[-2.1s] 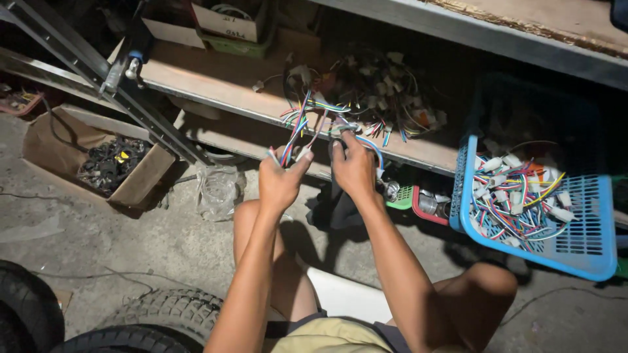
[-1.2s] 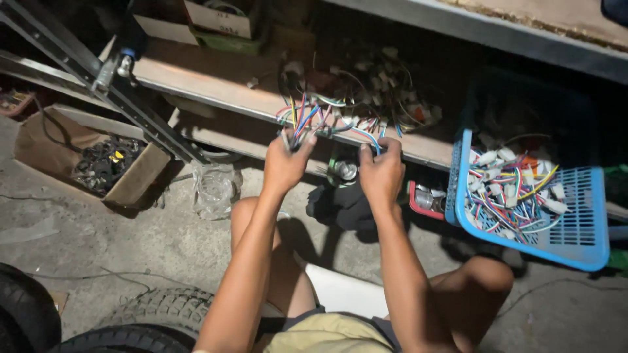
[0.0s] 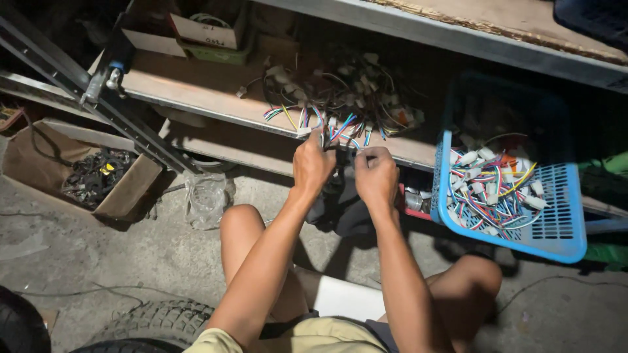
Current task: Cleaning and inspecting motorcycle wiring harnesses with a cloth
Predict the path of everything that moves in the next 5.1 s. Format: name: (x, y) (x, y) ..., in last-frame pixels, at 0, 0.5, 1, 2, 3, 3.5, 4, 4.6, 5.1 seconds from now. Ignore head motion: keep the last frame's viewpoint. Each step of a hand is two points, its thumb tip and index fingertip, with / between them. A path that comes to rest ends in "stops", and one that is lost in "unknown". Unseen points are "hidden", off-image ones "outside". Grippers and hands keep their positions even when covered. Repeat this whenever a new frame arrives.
dark cleaning cloth: (349, 210) (352, 225) (343, 230) (336, 190) (362, 219) (356, 248) (362, 256) (399, 226) (377, 263)
long multicolored harness with white connectors: (322, 123) (314, 147) (306, 147) (308, 106) (366, 155) (404, 168) (399, 155) (429, 186) (374, 162)
green, blue and red wire harness: (337, 131) (318, 177) hidden hidden (330, 187) (357, 179) (357, 166) (384, 197) (368, 198)
blue, white and red wire harness: (342, 127) (326, 171) (293, 157) (301, 105) (335, 185) (352, 183) (352, 171) (382, 209) (362, 205)
short harness with white plug: (323, 139) (299, 181) (283, 182) (285, 121) (308, 193) (324, 182) (321, 184) (351, 216) (334, 225)
left hand: (332, 145)/(323, 133) (328, 180)/(324, 177) (303, 164)/(306, 184) (309, 116)/(307, 124) (342, 199)/(341, 204) (360, 195)/(352, 206) (359, 187)/(352, 204) (377, 222)/(378, 238) (363, 224)/(371, 225)
right hand: (361, 157)/(363, 158) (342, 167)/(333, 157) (314, 182)/(315, 170) (339, 121)/(343, 123) (380, 165)/(367, 177) (359, 230)/(353, 229) (367, 230)/(343, 222) (380, 291)/(390, 266) (374, 261)/(369, 244)

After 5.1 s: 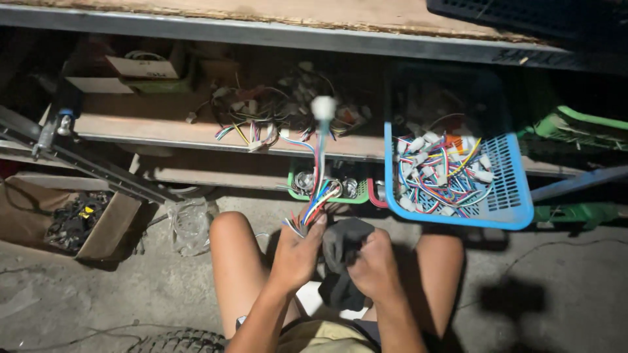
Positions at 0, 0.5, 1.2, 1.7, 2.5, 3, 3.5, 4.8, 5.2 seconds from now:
dark cleaning cloth: (343, 257) (355, 260) (364, 255) (385, 207) (393, 233) (397, 229) (420, 221) (485, 238) (415, 222)
long multicolored harness with white connectors: (321, 162) (257, 159) (333, 175) (410, 134) (412, 166) (422, 171) (393, 154) (427, 123) (472, 127)
green, blue and red wire harness: (322, 196) (354, 217) (380, 224) (390, 143) (413, 179) (429, 187) (413, 168) hidden hidden
blue, white and red wire harness: (317, 204) (272, 192) (331, 213) (369, 155) (381, 189) (372, 191) (351, 159) (418, 117) (403, 146)
short harness with white plug: (293, 227) (263, 223) (307, 236) (337, 163) (343, 198) (333, 200) (325, 188) (379, 134) (361, 160)
left hand: (320, 222)/(329, 221) (297, 207)/(302, 192) (351, 236)/(346, 224) (378, 185)/(374, 161) (388, 206)/(393, 192) (388, 207)/(383, 203) (377, 191)/(373, 201) (406, 142)/(414, 140) (403, 168)/(412, 170)
right hand: (341, 256)/(334, 240) (359, 251)/(356, 245) (369, 240)/(368, 225) (411, 176)/(408, 167) (411, 201)/(417, 194) (440, 204)/(447, 192) (433, 196)/(434, 191) (518, 212)/(512, 214) (479, 179)/(452, 177)

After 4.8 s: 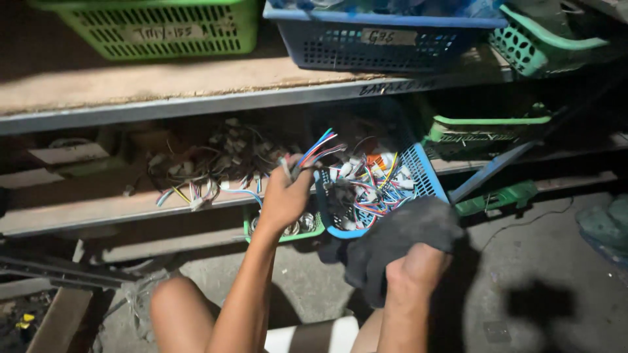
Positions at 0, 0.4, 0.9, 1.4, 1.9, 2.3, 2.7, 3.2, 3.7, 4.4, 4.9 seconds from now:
dark cleaning cloth: (397, 240) (337, 240) (304, 250) (315, 246) (295, 283) (315, 267) (337, 232) (337, 244) (353, 229) (342, 241) (334, 249)
long multicolored harness with white connectors: (324, 154) (351, 150) (332, 153) (301, 154) (328, 148) (307, 178) (311, 222) (332, 206) (337, 202) (326, 210) (327, 214)
blue, white and red wire harness: (315, 150) (303, 177) (289, 168) (295, 174) (304, 168) (268, 182) (300, 224) (289, 220) (288, 241) (268, 239) (289, 244)
short harness with white plug: (286, 171) (270, 197) (257, 192) (268, 198) (278, 191) (235, 214) (260, 242) (253, 243) (254, 262) (239, 265) (253, 268)
left hand: (311, 172)/(318, 170) (307, 196)/(316, 196) (291, 197)/(297, 199) (279, 208)/(286, 192) (299, 194)/(305, 185) (275, 208)/(278, 223) (302, 250)/(306, 242) (297, 246)/(297, 242) (299, 266)/(296, 260) (283, 267)/(286, 252) (296, 269)/(292, 267)
right hand: (416, 211)/(412, 214) (378, 191)/(357, 194) (348, 194)/(329, 198) (312, 235)/(310, 229) (326, 298)/(311, 303) (350, 299)/(368, 258) (356, 283)/(373, 245) (352, 284)/(367, 248) (369, 262)/(382, 229) (363, 260)/(373, 229) (348, 270)/(357, 241)

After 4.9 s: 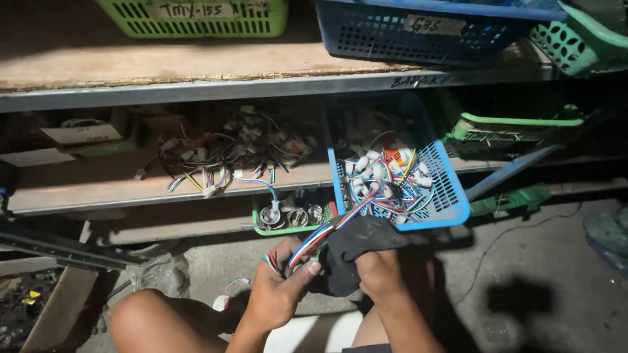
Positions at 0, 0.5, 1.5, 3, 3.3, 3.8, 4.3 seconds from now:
dark cleaning cloth: (355, 250) (365, 244) (366, 245) (360, 267) (364, 270) (350, 260) (345, 256)
long multicolored harness with white connectors: (351, 214) (348, 225) (340, 232) (386, 175) (384, 160) (375, 167) (375, 167)
blue, white and red wire harness: (310, 242) (301, 270) (254, 240) (373, 182) (366, 149) (316, 178) (325, 194)
short harness with white plug: (273, 265) (263, 286) (223, 269) hidden (338, 153) (287, 208) (283, 224)
left hand: (316, 268)/(313, 266) (308, 292)/(303, 291) (277, 270)/(275, 251) (389, 195)/(377, 201) (364, 158)/(359, 174) (313, 197)/(325, 206) (308, 223)/(324, 219)
right hand: (369, 272)/(379, 243) (382, 257)/(390, 231) (384, 255)/(388, 234) (375, 259)/(374, 245) (374, 262)/(372, 249) (343, 254)/(339, 244) (334, 247)/(330, 240)

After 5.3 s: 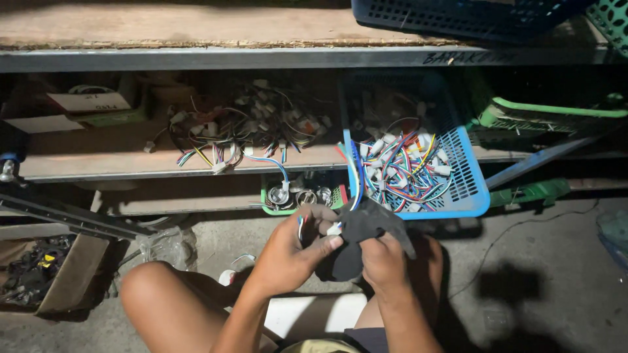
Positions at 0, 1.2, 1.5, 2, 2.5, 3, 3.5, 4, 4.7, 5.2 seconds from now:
dark cleaning cloth: (361, 240) (348, 242) (352, 243) (366, 232) (371, 228) (345, 246) (356, 261) (357, 276) (334, 254) (319, 275)
blue, white and red wire harness: (353, 181) (350, 199) (347, 198) (339, 217) (335, 214) (360, 199) (348, 185) (391, 171) stops
short harness with white plug: (301, 228) (290, 228) (293, 234) (285, 242) (272, 240) (297, 254) (296, 242) (320, 234) (289, 227) (298, 224)
left hand: (335, 242)/(334, 220) (322, 233)/(322, 232) (324, 242)/(321, 246) (319, 250)/(311, 256) (309, 245)/(308, 242) (318, 239)/(315, 227) (322, 227)/(318, 214) (342, 241)/(344, 242) (280, 183)/(320, 183) (285, 178)/(333, 176)
right hand: (355, 227)/(348, 221) (355, 231)/(346, 225) (352, 233)/(351, 223) (374, 220)/(370, 211) (385, 207)/(381, 197) (351, 232)/(345, 220) (383, 232)/(357, 225) (369, 247)/(355, 246) (370, 257)/(369, 254) (335, 261)/(324, 235)

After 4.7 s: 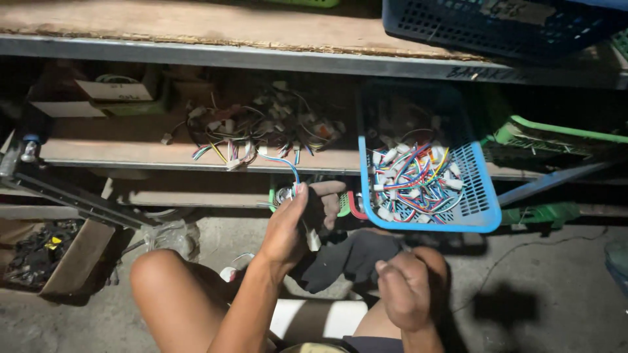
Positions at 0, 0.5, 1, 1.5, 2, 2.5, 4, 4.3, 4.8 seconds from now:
dark cleaning cloth: (348, 260) (335, 279) (348, 250) (355, 262) (349, 262) (355, 253) (336, 266) (293, 258) (305, 240)
short harness with white plug: (308, 229) (319, 227) (320, 204) (356, 231) (320, 199) (352, 222) hidden hidden hidden
blue wire harness with bulb socket: (289, 164) (289, 164) (289, 164) (289, 164) (289, 164) (289, 164) (289, 164) (289, 164) (291, 176)
left hand: (304, 185)/(341, 188) (311, 180)/(357, 183) (337, 203)/(368, 192) (354, 242)/(359, 235) (326, 212)/(331, 202) (340, 240)/(350, 219) (306, 229)/(309, 224) (256, 201)/(250, 184) (254, 183)/(246, 168)
right hand: (385, 266)/(384, 263) (351, 267)/(342, 240) (342, 253)/(344, 237) (368, 243)/(366, 232) (368, 251)/(368, 248) (365, 245)/(372, 228) (356, 252)/(354, 238) (334, 220)/(327, 212) (294, 194)/(308, 190)

